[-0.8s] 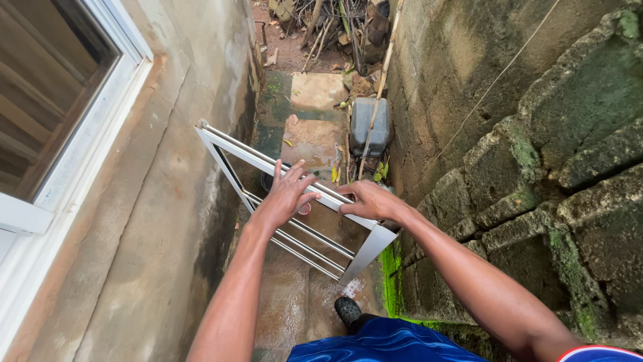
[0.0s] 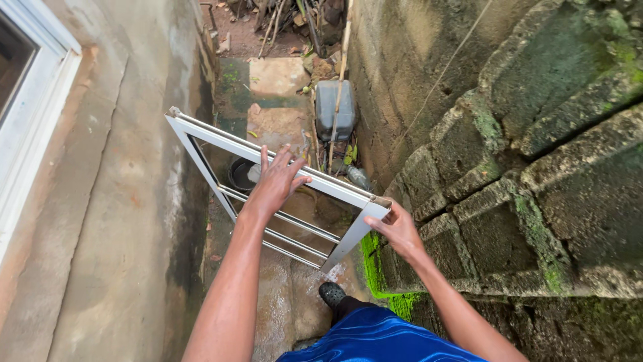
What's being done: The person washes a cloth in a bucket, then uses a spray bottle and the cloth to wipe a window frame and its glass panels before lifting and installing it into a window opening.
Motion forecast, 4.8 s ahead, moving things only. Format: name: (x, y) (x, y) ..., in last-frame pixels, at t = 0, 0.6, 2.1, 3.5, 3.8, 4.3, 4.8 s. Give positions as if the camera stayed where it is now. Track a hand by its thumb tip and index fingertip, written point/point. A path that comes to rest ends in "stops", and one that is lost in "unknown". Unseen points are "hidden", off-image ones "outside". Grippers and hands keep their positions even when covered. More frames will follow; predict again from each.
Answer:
white-framed glass window panel: (282, 213) (291, 206) (294, 195) (229, 222) (172, 259) (126, 315) (110, 317)
left hand: (309, 180)/(303, 162) (317, 170)/(314, 153) (201, 127)/(204, 125) (52, 267)/(64, 250) outside outside outside
right hand: (367, 219)/(372, 202) (373, 209)/(383, 191) (390, 189)/(409, 178) (301, 145)/(304, 130) (214, 150)/(210, 135) (133, 196)/(126, 185) (96, 215)/(88, 205)

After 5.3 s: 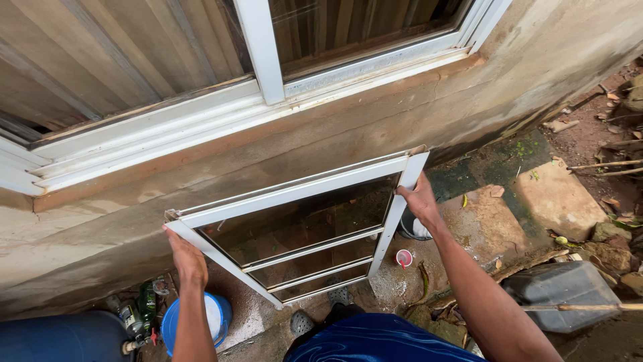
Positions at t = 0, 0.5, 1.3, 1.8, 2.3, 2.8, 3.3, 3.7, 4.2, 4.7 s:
white-framed glass window panel: (311, 242) (309, 233) (305, 237) (301, 229) (310, 227) (293, 213) (279, 179) (261, 160) (211, 86) hidden
left hand: (166, 230)/(180, 221) (189, 236)/(204, 226) (205, 251)/(222, 247) (226, 248)/(233, 250) (223, 250)/(230, 245) (179, 244)/(196, 241) (92, 231)/(133, 209) (21, 201)/(100, 197) outside unknown
right hand: (399, 191)/(406, 173) (393, 202)/(394, 189) (390, 227)/(387, 221) (383, 226)/(381, 215) (390, 229)/(391, 213) (403, 212)/(402, 201) (432, 149)/(421, 157) (458, 105)/(437, 119) outside/(495, 35) unknown

